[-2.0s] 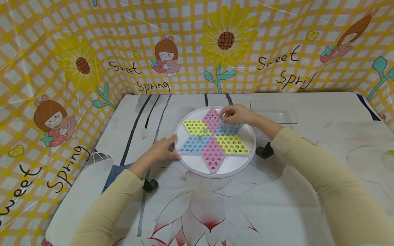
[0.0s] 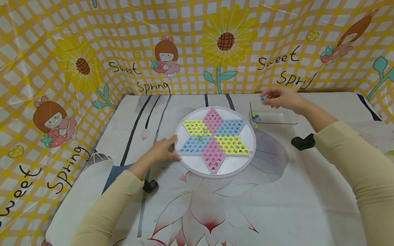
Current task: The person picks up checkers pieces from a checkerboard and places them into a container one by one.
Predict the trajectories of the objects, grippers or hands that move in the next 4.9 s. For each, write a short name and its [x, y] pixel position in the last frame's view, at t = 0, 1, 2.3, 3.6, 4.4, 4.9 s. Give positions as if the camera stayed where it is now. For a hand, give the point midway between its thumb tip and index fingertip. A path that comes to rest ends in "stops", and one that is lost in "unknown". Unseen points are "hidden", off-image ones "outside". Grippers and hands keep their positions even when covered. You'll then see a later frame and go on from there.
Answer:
light blue glass marble: [263, 98] [274, 100] [261, 119] stops
right hand: [271, 100] [281, 101] [283, 104] [239, 111] [220, 121] [218, 128]

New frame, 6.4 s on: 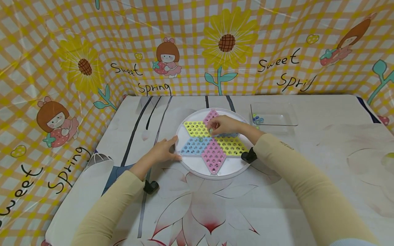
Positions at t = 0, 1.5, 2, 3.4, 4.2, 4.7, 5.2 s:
pale clear glass marble: [211, 130] [240, 112] [251, 110] [273, 111] hidden hidden hidden
right hand: [221, 132] [249, 114] [259, 112] [279, 112] [276, 110] [265, 110] [251, 114]

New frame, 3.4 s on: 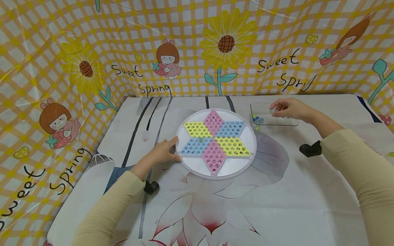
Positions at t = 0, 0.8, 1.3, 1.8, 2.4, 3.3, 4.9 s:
right hand: [279, 112] [276, 110] [265, 110] [251, 114] [236, 119] [221, 126] [211, 142]

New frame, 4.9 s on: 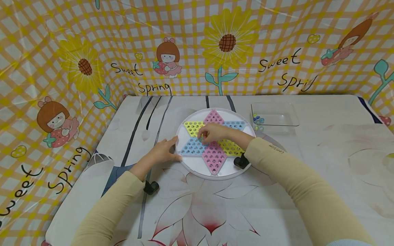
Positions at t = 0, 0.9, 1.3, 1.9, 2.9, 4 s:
green glass marble: [201, 139] [202, 140] [204, 138] [212, 130] [233, 118] hidden
right hand: [212, 141] [213, 143] [215, 139] [222, 133] [242, 122] unknown

